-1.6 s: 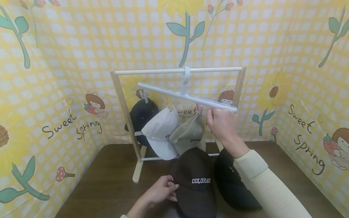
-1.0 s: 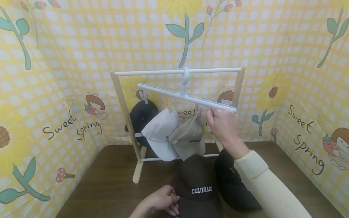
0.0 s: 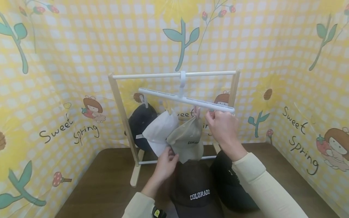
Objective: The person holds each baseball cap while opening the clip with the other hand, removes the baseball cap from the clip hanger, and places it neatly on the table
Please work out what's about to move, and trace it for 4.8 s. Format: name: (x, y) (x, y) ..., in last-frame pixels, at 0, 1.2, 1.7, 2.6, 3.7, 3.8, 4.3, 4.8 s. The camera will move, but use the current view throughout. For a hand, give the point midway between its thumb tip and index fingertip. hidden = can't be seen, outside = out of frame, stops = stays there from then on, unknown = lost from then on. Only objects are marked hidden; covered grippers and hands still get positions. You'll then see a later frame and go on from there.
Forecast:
beige Colorado baseball cap: (187, 139) (176, 140) (179, 139) stops
left hand: (172, 151) (160, 146) (163, 152) (166, 152) stops
right hand: (207, 118) (207, 116) (205, 115) (192, 113) stops

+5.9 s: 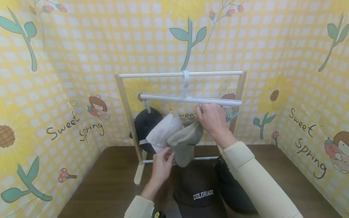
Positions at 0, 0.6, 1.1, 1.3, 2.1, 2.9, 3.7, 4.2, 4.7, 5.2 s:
beige Colorado baseball cap: (185, 141) (190, 143) (195, 146) (197, 147) stops
white Colorado baseball cap: (162, 132) (162, 132) (162, 132) (162, 132) (162, 132) (162, 132) (166, 134) (173, 134) (177, 135) (179, 137)
white clip hanger: (188, 100) (188, 100) (188, 100) (188, 100) (188, 100) (188, 100) (191, 99) (197, 99) (202, 99) (206, 98)
left hand: (170, 151) (174, 154) (177, 156) (179, 156) (179, 153) (180, 157) (162, 153) (167, 149) (170, 152) (171, 154)
right hand: (196, 111) (195, 111) (196, 112) (196, 113) (196, 113) (196, 114) (199, 113) (203, 113) (207, 112) (211, 110)

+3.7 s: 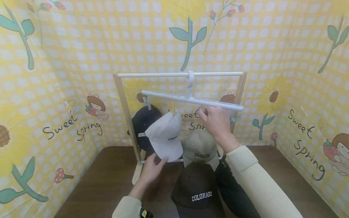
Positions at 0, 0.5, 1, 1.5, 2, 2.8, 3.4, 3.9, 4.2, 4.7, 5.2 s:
white Colorado baseball cap: (165, 136) (172, 136) (176, 137) (178, 139) (176, 140) (177, 142) (173, 141) (170, 140) (171, 143) (164, 144) (159, 149)
white clip hanger: (191, 100) (196, 100) (202, 100) (206, 99) (205, 98) stops
left hand: (161, 153) (166, 149) (169, 152) (169, 154) (169, 156) (170, 156) (169, 157) (166, 156) (165, 156) (156, 157) (148, 162)
right hand: (198, 114) (202, 114) (207, 112) (211, 110) (210, 108) (198, 115) (182, 114) stops

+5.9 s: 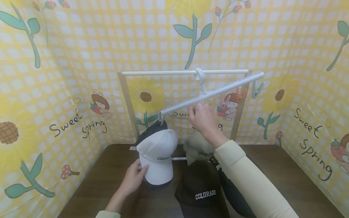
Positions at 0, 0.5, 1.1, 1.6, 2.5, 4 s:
white Colorado baseball cap: (158, 155) (156, 177) (156, 188) stops
navy Colorado baseball cap: (151, 132) (151, 132) (151, 132) (166, 146) (166, 141) (166, 148)
white clip hanger: (207, 95) (207, 95) (209, 94) (209, 94) (214, 97) (216, 92)
left hand: (143, 162) (135, 177) (129, 164) (149, 147) (163, 137) (154, 142)
right hand: (188, 112) (188, 112) (189, 113) (188, 114) (175, 114) (174, 114)

